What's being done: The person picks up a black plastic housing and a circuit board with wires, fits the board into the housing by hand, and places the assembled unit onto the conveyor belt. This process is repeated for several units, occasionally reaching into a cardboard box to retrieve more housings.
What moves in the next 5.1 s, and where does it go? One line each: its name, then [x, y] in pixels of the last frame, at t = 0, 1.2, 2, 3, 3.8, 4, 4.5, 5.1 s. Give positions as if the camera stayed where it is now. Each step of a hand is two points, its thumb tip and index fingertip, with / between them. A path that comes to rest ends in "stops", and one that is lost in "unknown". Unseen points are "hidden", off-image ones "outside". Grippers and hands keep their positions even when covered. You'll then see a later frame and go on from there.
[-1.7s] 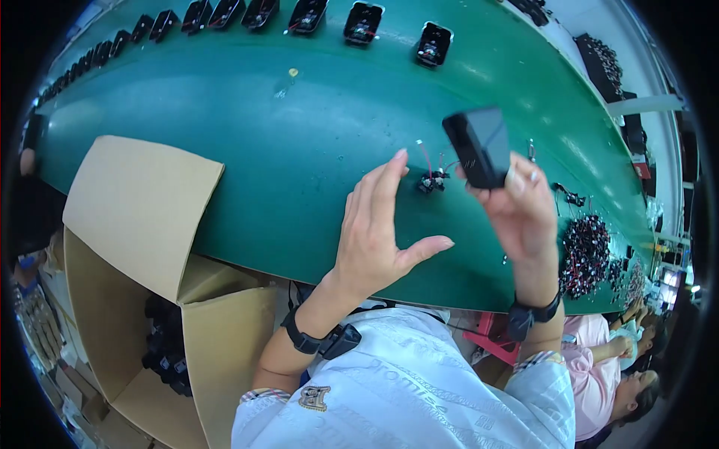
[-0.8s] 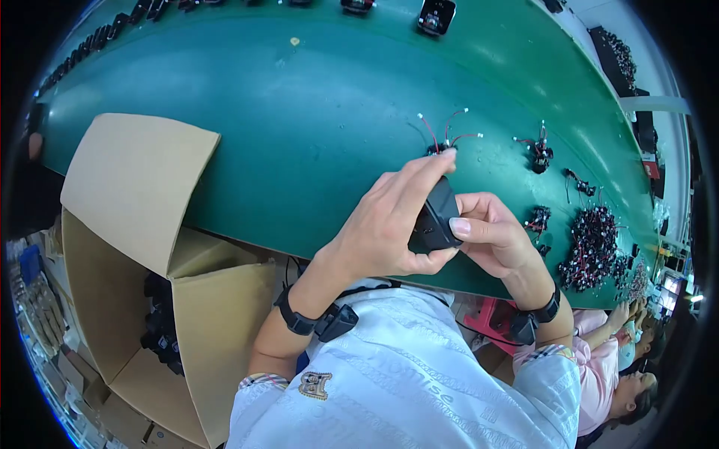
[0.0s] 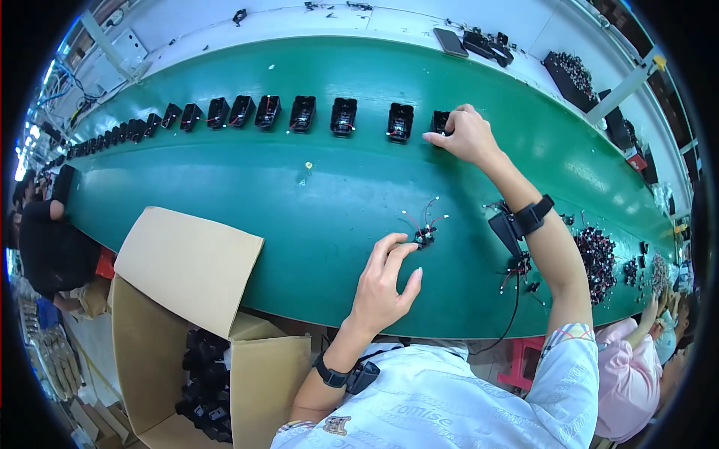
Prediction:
black plastic housing: [442, 123] [400, 119] stops
left hand: [415, 273]/[412, 248] [225, 350]/[194, 346] [227, 317]/[201, 324] [192, 321]/[189, 315] [182, 309]/[191, 311] [179, 312]/[188, 313] [172, 310]/[180, 310] [238, 241]/[233, 196]
right hand: [429, 139]/[453, 134] [405, 291]/[407, 289] [404, 289]/[408, 286] [407, 291]/[413, 293] [409, 285]/[415, 286] [409, 286]/[417, 288] [412, 290]/[416, 292] [448, 236]/[450, 229]

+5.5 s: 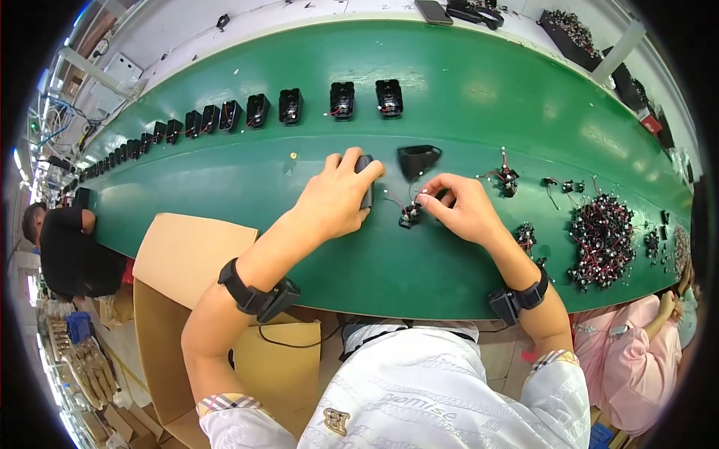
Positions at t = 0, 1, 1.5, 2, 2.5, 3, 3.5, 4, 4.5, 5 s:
black plastic housing: [418, 161] [387, 129] [332, 142] [363, 167] [402, 190] [399, 196] [402, 193] [398, 170] [393, 163] [392, 160]
small circuit board with wires: [410, 213] [410, 213] [440, 206] [446, 190] [436, 205] [413, 207] [409, 202] [410, 194] hidden hidden
left hand: [358, 207]/[377, 172] [397, 156]/[383, 106] [310, 159]/[331, 109] [334, 180]/[358, 119] [380, 209]/[404, 150] [374, 200]/[404, 157] [382, 194]/[410, 157] [376, 169]/[398, 144] [394, 162]/[382, 166] [390, 153]/[390, 148]
right hand: [423, 201]/[427, 195] [435, 212]/[427, 197] [443, 212]/[434, 205] [449, 198]/[449, 186] [448, 212]/[451, 207] [430, 218]/[430, 211] [423, 214]/[419, 206] [419, 211]/[410, 185] [427, 183]/[407, 174] [418, 182]/[407, 156]

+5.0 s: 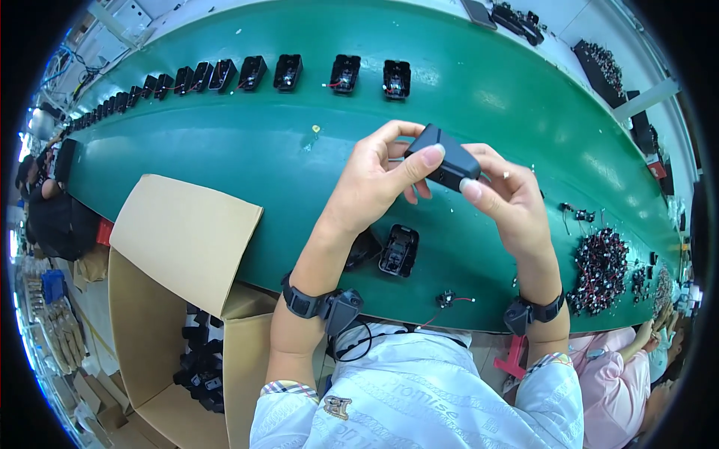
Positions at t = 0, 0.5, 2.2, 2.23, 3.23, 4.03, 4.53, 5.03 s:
black plastic housing: [443, 158] [444, 163] [423, 77] [419, 79] stops
black plastic housing: [384, 176] [384, 176] [384, 176] [384, 176] [392, 130] [413, 138] [434, 173] [438, 216]
small circuit board with wires: [446, 299] [446, 299] [446, 299] [446, 299] [448, 286] [463, 232] [464, 217] [447, 237]
left hand: [442, 150]/[430, 142] [441, 154]/[431, 143] [392, 146]/[366, 114] [396, 162]/[371, 122] [357, 96]/[398, 115] [411, 149]/[414, 135] [417, 145]/[413, 177] [443, 176]/[401, 206]
right hand: [466, 190]/[452, 156] [463, 193]/[464, 146] [427, 102]/[435, 83] [421, 105]/[428, 87] [449, 301]/[442, 287] [481, 213]/[478, 202] [474, 226]/[473, 218] [452, 243]/[460, 236]

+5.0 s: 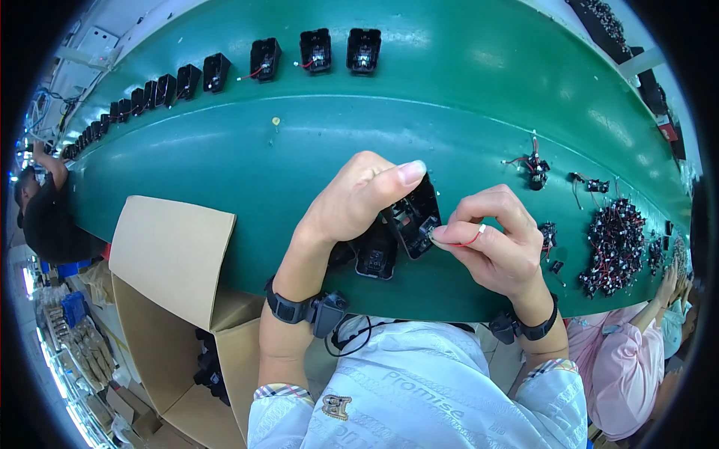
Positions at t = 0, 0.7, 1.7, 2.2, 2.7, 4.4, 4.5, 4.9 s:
black plastic housing: [412, 213] [409, 209] [431, 205] [404, 47] [390, 52] stops
black plastic housing: [376, 254] [376, 254] [376, 254] [376, 254] [376, 254] [453, 208] [455, 209] [464, 235]
small circuit board with wires: [431, 230] [403, 216] hidden hidden hidden hidden hidden hidden
small circuit board with wires: [492, 249] [492, 249] [492, 249] [492, 249] [492, 249] [482, 209] stops
left hand: [416, 163]/[374, 200] [409, 141]/[413, 192] [424, 148]/[404, 221] [411, 223]/[380, 178] [380, 268]/[376, 189] [448, 273]/[463, 157] [448, 275]/[463, 157] [448, 296]/[472, 178]
right hand: [438, 237]/[444, 232] [428, 252]/[418, 229] [459, 231]/[462, 211] [402, 70]/[415, 54] [482, 146]/[480, 111] [493, 209]/[496, 195] [493, 211]/[496, 198] [483, 207]/[494, 206]

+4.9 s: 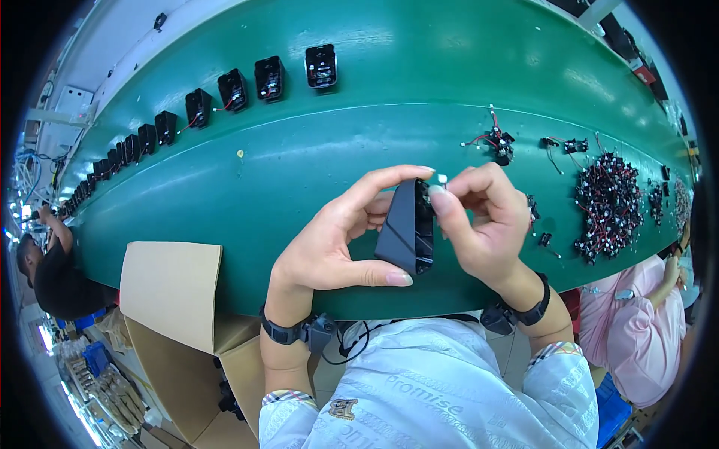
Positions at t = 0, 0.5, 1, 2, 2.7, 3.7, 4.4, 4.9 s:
black plastic housing: [407, 228] [408, 227] [379, 207] [384, 211] [396, 218] [366, 99] [312, 71] [312, 71]
black plastic housing: hidden hidden hidden hidden hidden hidden [304, 263] [372, 151]
small circuit board with wires: [428, 198] [416, 210] [394, 215] [393, 230] [390, 230] hidden hidden hidden
left hand: [410, 290]/[419, 170] [388, 252]/[420, 173] [323, 158]/[407, 185] [344, 160]/[390, 213] [351, 166]/[409, 203] [330, 204]/[330, 210] [324, 266]/[296, 238] [397, 170]/[370, 120]
right hand: [432, 196]/[445, 192] [427, 210]/[429, 201] [410, 231]/[403, 190] [413, 238]/[415, 230] [410, 248]/[408, 226] [384, 136]/[396, 113] [361, 79]/[363, 53] [483, 157]/[479, 127]

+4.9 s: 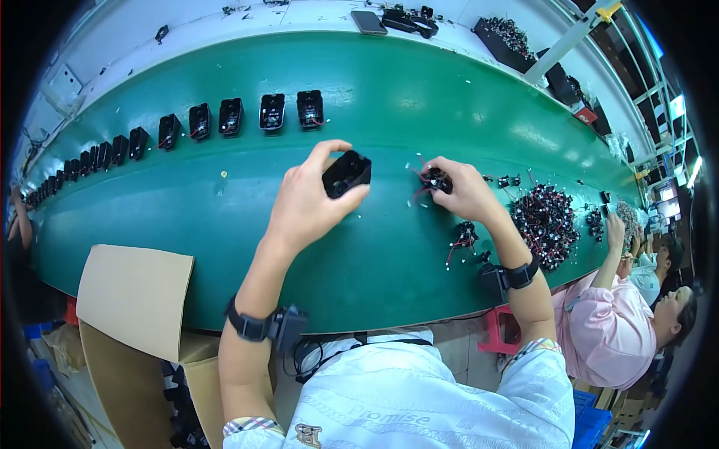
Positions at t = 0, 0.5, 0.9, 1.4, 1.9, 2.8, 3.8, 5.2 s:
black plastic housing: [346, 174] [346, 174] [345, 172] [347, 176] [362, 192] [376, 205] [393, 232] [393, 226]
small circuit board with wires: [434, 181] [418, 196] [411, 207] [411, 207] [415, 204] [408, 194] [406, 209] [397, 199]
small circuit board with wires: [437, 181] [420, 196] [427, 186] stops
small circuit board with wires: [440, 178] [429, 199] [455, 179] [437, 170] stops
left hand: [364, 192]/[344, 152] [356, 184]/[345, 150] [356, 181]/[345, 149] [357, 186]/[344, 153] [369, 205]/[360, 173] [382, 234]/[385, 187] [385, 262]/[407, 210] [380, 245]/[402, 202]
right hand: [430, 190]/[427, 167] [429, 197]/[408, 179] [438, 177]/[427, 164] [453, 171]/[441, 159] [415, 214]/[418, 209] [417, 209]/[416, 200] [410, 227]/[415, 219] [415, 247]/[408, 204]

